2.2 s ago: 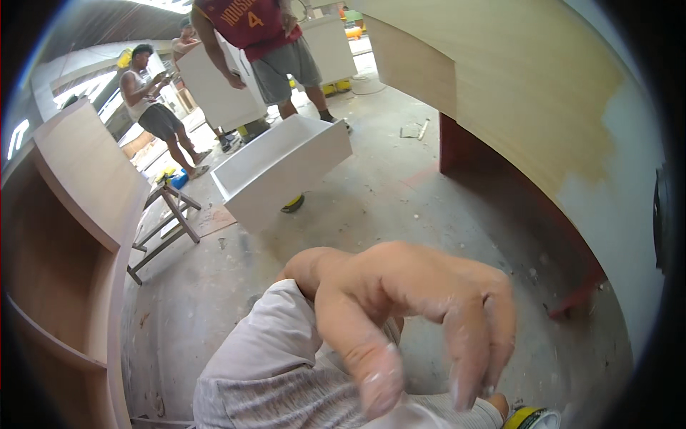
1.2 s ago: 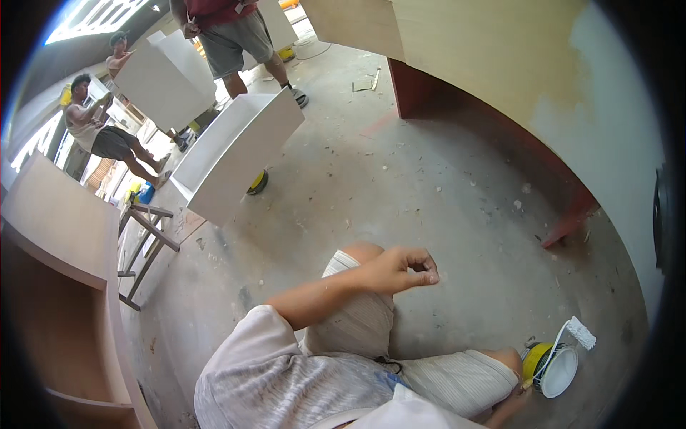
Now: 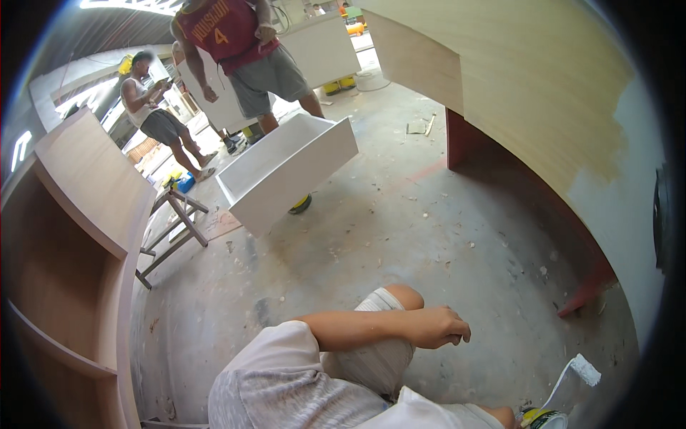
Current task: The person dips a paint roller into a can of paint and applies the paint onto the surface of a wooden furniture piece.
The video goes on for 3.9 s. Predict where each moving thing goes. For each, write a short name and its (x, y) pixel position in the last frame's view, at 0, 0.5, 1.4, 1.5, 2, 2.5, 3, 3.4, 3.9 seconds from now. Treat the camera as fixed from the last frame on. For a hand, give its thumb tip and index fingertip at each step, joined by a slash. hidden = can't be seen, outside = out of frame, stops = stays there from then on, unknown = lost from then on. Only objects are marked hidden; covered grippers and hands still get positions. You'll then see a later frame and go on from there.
small paint roller with yellow and red handle: (561, 380) (553, 383) (589, 320) (608, 302) (625, 348) hidden hidden (582, 257) (617, 307)
left hand: (454, 340)/(463, 337) (445, 354)/(463, 347) (397, 411)/(424, 415) (396, 408)/(421, 413) unknown
right hand: (521, 417)/(525, 419) outside (589, 365)/(594, 371) (602, 347)/(608, 353) unknown

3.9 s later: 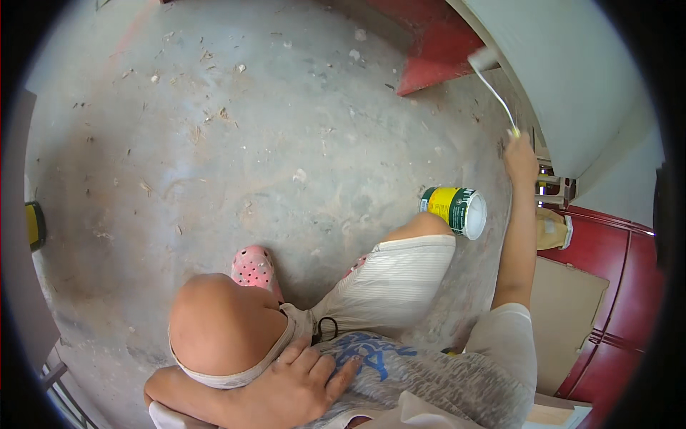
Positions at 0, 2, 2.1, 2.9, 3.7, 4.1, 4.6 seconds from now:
small paint roller with yellow and red handle: (494, 93) (337, 127) (334, 127) (350, 128) (357, 126) (341, 132) (351, 125)
right hand: (510, 129)/(518, 137) (392, 156)/(402, 151) (391, 158)/(401, 152) (389, 167)/(386, 162) (395, 155)/(405, 153) (381, 154)/(391, 149) (387, 150)/(397, 145)

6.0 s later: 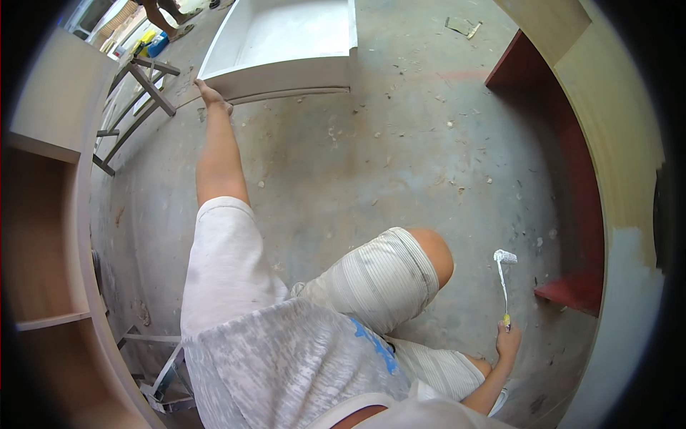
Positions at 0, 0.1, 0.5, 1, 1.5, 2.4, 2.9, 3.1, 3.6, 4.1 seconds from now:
small paint roller with yellow and red handle: (504, 284) (508, 292) (537, 264) (571, 295) (558, 269) (533, 281) (536, 284) (532, 278) (547, 271) (551, 326)
white wooden drawer: (284, 48) (299, 44) (297, 46) (297, 46) (297, 46) (295, 49) (294, 51) (272, 43) (295, 62) (295, 62)
left hand: (201, 72)/(216, 72) (222, 65)/(236, 67) (452, 298)/(494, 255) (412, 341)/(448, 329) (414, 348)/(437, 337) (464, 344)/(497, 347) (328, 70)/(286, 69) (304, 58)/(265, 65) (484, 224)/(509, 173) (396, 370)/(425, 367)
right hand: (502, 321)/(505, 325) (503, 327)/(509, 332) (521, 303)/(517, 312) (536, 328)/(533, 332) (519, 300)/(516, 309) (500, 320)/(499, 319) (508, 329)/(510, 337) (508, 324)/(510, 333) (512, 316)/(511, 321) (513, 363)/(516, 356)

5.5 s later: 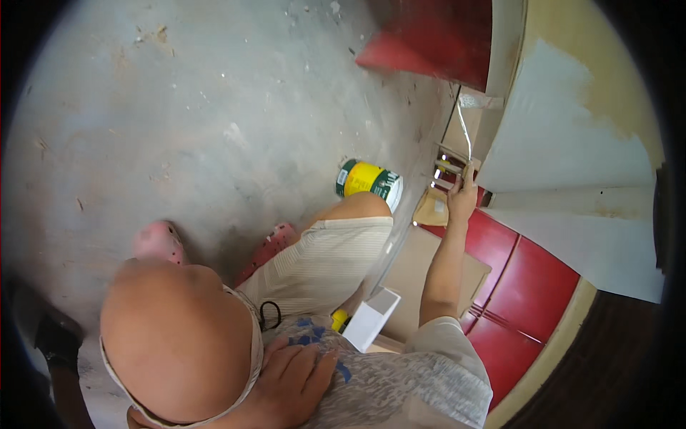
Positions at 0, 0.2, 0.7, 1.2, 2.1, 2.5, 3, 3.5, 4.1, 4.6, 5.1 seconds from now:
small paint roller with yellow and red handle: (465, 129) (470, 107) (469, 119) outside outside (484, 122) (433, 231) (387, 203) (395, 206) (399, 208) (373, 216)
left hand: (321, 376)/(336, 353) (321, 370)/(338, 346) (343, 350)/(358, 322) (310, 356)/(332, 323) (318, 374)/(335, 351) (314, 380)/(330, 358) (301, 349)/(319, 312) (301, 301)/(313, 261) (293, 303)/(310, 265) (287, 318)/(303, 279) (270, 294)/(276, 251)
right hand: (460, 173)/(470, 156) (462, 154)/(474, 138) (465, 158)/(475, 147) (447, 24)/(462, 3) outside (463, 153)/(453, 160) (417, 260)/(419, 259) (386, 217)/(381, 209) (392, 222)/(385, 220) (399, 222)/(395, 220) (353, 244)/(352, 243)

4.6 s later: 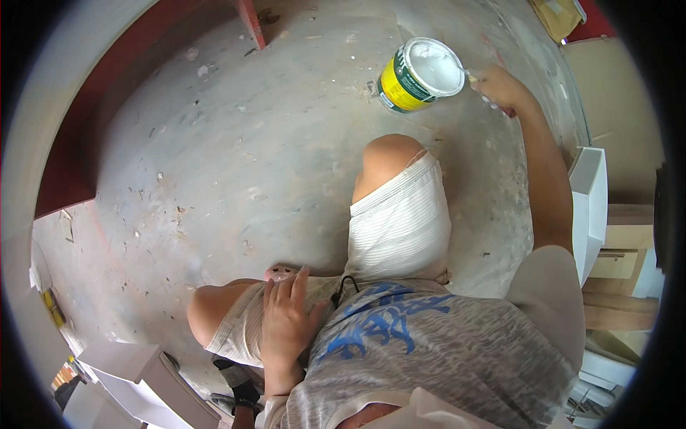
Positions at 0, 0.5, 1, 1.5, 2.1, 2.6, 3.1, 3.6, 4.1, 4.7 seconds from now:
small paint roller with yellow and red handle: (459, 70) (469, 96) outside (138, 119) (60, 170) (39, 241) (39, 235) (80, 176) (48, 168) (41, 267)
left hand: (320, 300)/(303, 267) (318, 281)/(300, 250) (348, 273)/(323, 238) (321, 322)/(303, 301) (245, 351)/(226, 338) (200, 343)/(183, 331) (205, 337)/(179, 325) (214, 352)/(196, 340) (221, 356)/(202, 345) (195, 344)/(179, 333)
right hand: (475, 84)/(473, 84) (476, 143)/(480, 141) (423, 79)/(415, 65) (188, 86)/(161, 82) (76, 155)/(63, 153) (40, 227)/(35, 225) (40, 221)/(35, 221) (92, 173)/(82, 159) (78, 166)/(77, 156) (51, 261)/(53, 258)

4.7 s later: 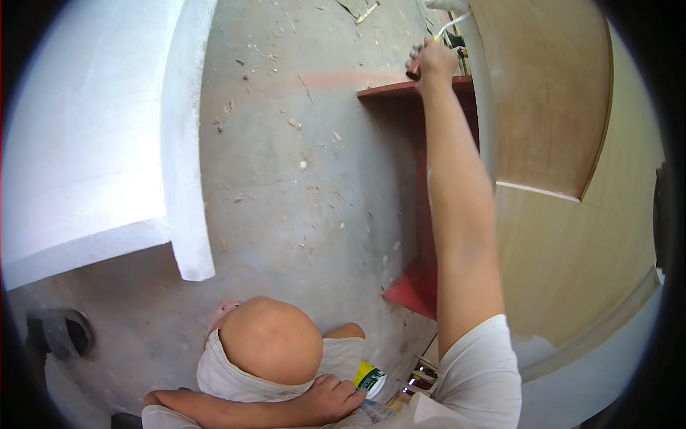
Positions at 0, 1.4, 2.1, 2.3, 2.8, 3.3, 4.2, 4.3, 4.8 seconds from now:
small paint roller with yellow and red handle: (450, 23) (481, 62) (383, 173) (401, 182) (449, 78) (459, 32) (468, 180) (471, 192) (470, 233)
left hand: (349, 402)/(362, 392) (355, 407)/(362, 396) (380, 228)/(374, 235) (386, 212)/(387, 221) (453, 102)/(449, 112) (473, 48)/(474, 63) (470, 211)/(454, 221) (471, 227)/(445, 235) (344, 277)/(342, 276)
right hand: (426, 35)/(422, 39) (426, 34)/(420, 35) (369, 223)/(391, 199) (383, 258)/(409, 229) (371, 286)/(371, 275) (345, 313)/(346, 305) (457, 215)/(481, 200) (463, 230)/(480, 216) (456, 277)/(465, 273)

